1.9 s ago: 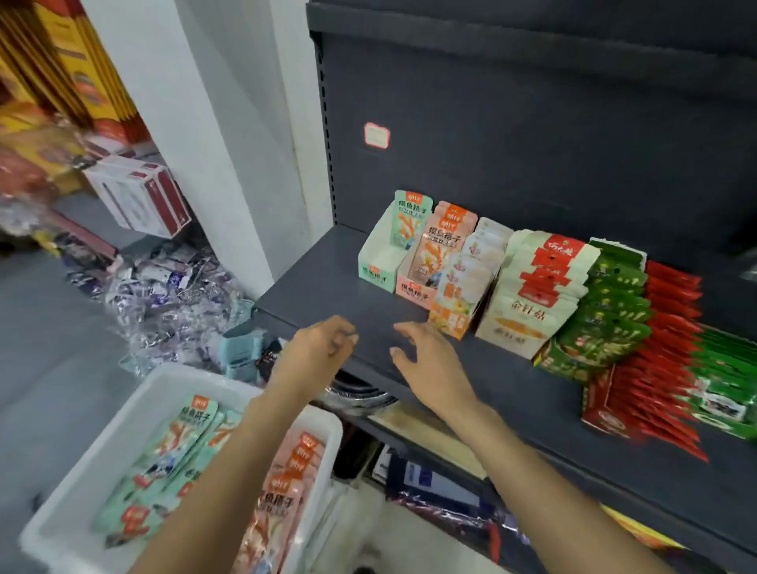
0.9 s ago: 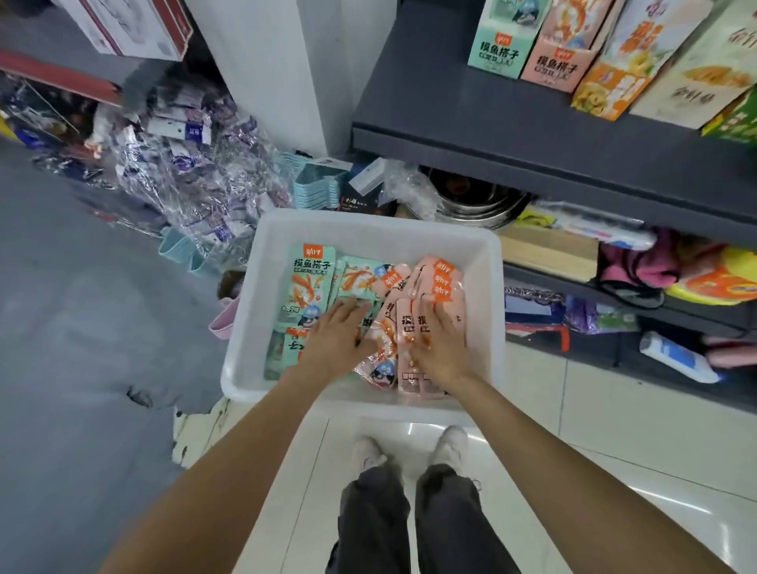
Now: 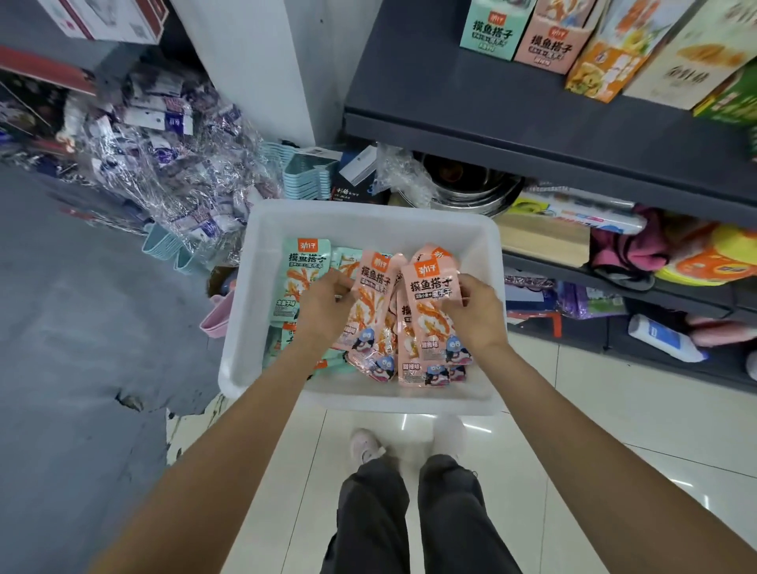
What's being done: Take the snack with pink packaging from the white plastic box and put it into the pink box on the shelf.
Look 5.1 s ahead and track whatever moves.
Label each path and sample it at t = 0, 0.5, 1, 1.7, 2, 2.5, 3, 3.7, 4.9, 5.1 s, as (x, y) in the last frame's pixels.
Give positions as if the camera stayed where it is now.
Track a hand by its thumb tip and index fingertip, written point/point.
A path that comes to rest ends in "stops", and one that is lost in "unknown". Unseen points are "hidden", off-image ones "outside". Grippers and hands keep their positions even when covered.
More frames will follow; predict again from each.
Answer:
pink snack packet: (369, 302) (430, 159) outside outside outside outside outside hidden hidden hidden
pink snack packet: (435, 310) (490, 199) outside outside outside outside outside outside stops
left hand: (356, 290)/(353, 286) (400, 157)/(405, 139) outside outside outside outside outside outside (430, 266)/(427, 257) (378, 298)/(361, 273)
right hand: (440, 299)/(440, 280) (535, 160)/(525, 151) outside outside outside outside outside outside (488, 253)/(467, 232) (430, 298)/(422, 261)

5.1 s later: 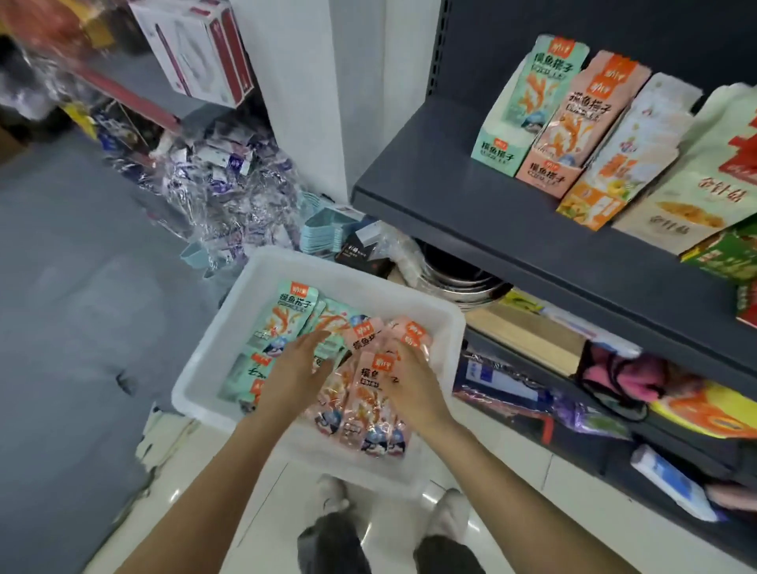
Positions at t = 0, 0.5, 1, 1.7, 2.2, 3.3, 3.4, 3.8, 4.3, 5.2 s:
pink snack packet: hidden hidden (368, 373) (370, 352) (460, 237) (603, 77) (598, 88) (582, 123) (581, 126) hidden
pink snack packet: (370, 402) (370, 402) (404, 374) (425, 353) (513, 289) (693, 34) (689, 37) (666, 41) (619, 62) (567, 140)
left hand: (333, 357)/(327, 329) (321, 384)/(317, 339) (360, 362)/(375, 340) (370, 312)/(370, 314) (452, 197)/(456, 197) (597, 34)/(600, 36) (598, 46)/(597, 50) (566, 82)/(580, 81) (584, 42)/(581, 44) (573, 94)/(585, 83)
right hand: (376, 370)/(382, 333) (361, 393)/(386, 345) (443, 353)/(440, 356) (457, 333)/(454, 333) (560, 255)/(552, 249) outside outside outside (685, 32)/(684, 16) (614, 108)/(639, 65)

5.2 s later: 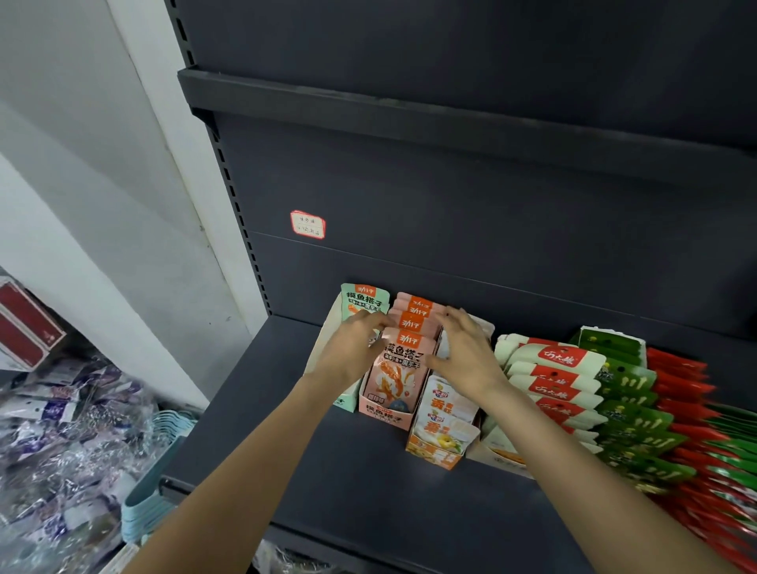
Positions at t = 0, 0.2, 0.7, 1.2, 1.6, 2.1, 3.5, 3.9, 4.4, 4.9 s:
pink snack packet: hidden hidden hidden outside outside outside outside outside (406, 568) (397, 357)
pink snack packet: hidden hidden hidden hidden hidden hidden outside outside outside (490, 353)
left hand: (383, 337)/(393, 322) (389, 342)/(396, 317) (357, 401)/(355, 383) outside outside outside outside outside (324, 483)/(342, 504) (347, 323)/(362, 321)
right hand: (422, 352)/(434, 305) (424, 352)/(434, 307) (426, 426)/(418, 383) outside outside outside outside outside (581, 502)/(588, 537) (542, 315)/(534, 312)

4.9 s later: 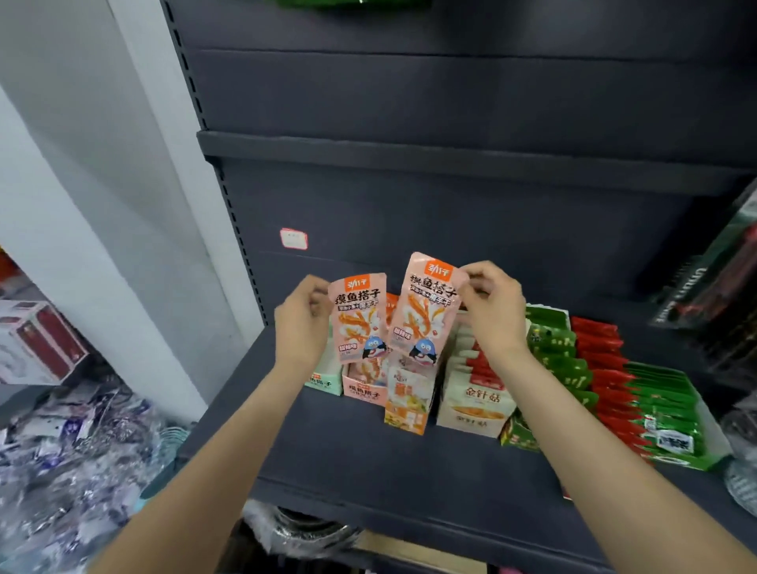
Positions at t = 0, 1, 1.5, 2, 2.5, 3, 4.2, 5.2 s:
pink snack packet: (358, 317) (366, 349) hidden hidden hidden hidden hidden hidden
pink snack packet: (425, 308) (388, 312) (368, 339) (371, 351) stops
left hand: (322, 298)/(332, 295) (363, 282)/(361, 256) (349, 303)/(355, 297) (347, 319)/(357, 315) (351, 323)/(351, 308) (313, 399)/(315, 392) outside outside
right hand: (459, 277)/(453, 275) (409, 282)/(403, 279) (384, 333)/(398, 289) (387, 351)/(400, 305) (385, 350)/(396, 309) (360, 411)/(353, 395) outside outside

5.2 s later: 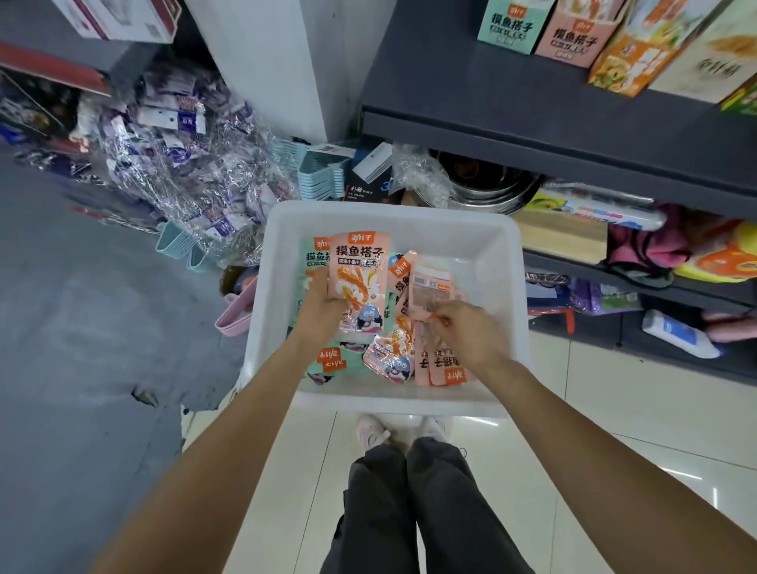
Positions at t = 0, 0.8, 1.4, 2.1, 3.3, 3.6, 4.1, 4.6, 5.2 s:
pink snack packet: (360, 282) (513, 146) (613, 61) outside hidden hidden hidden hidden hidden
pink snack packet: (432, 296) (639, 123) outside outside outside outside outside stops
left hand: (347, 303)/(347, 276) (544, 122)/(553, 109) outside outside outside outside outside (565, 107)/(558, 109) (381, 325)/(356, 278)
right hand: (433, 314)/(427, 312) (671, 76)/(673, 72) outside outside outside outside outside (605, 123)/(582, 108) (425, 322)/(436, 275)

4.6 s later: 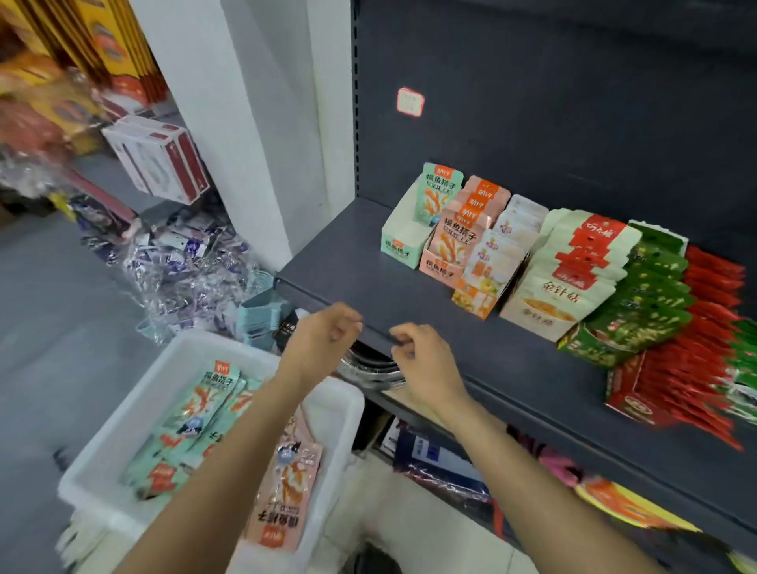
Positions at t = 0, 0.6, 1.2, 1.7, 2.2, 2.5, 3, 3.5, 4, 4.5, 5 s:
pink snack packet: (287, 495) (287, 495) (287, 495) (274, 487) (252, 470) (241, 456) (252, 386) (359, 313) (426, 276) (453, 196) (454, 230)
pink snack packet: hidden hidden hidden hidden (245, 512) (265, 494) (282, 409) (404, 312) (460, 271) (484, 185) (499, 167)
left hand: (358, 326)/(359, 325) (214, 460)/(217, 409) (230, 465)/(234, 412) (249, 448)/(257, 407) (222, 452)/(240, 433) (210, 434)/(216, 431) (212, 398)/(212, 398) (342, 320)/(344, 318) (435, 271)/(430, 270) (458, 186)/(455, 190) (465, 172)/(467, 165)
right hand: (395, 343)/(388, 327) (251, 469)/(285, 426) (261, 480)/(301, 424) (270, 461)/(282, 423) (248, 457)/(244, 452) (275, 463)/(287, 430) (308, 405)/(311, 400) (421, 340)/(417, 322) (461, 286)/(474, 291) (498, 181)/(505, 164) (524, 156)/(521, 155)

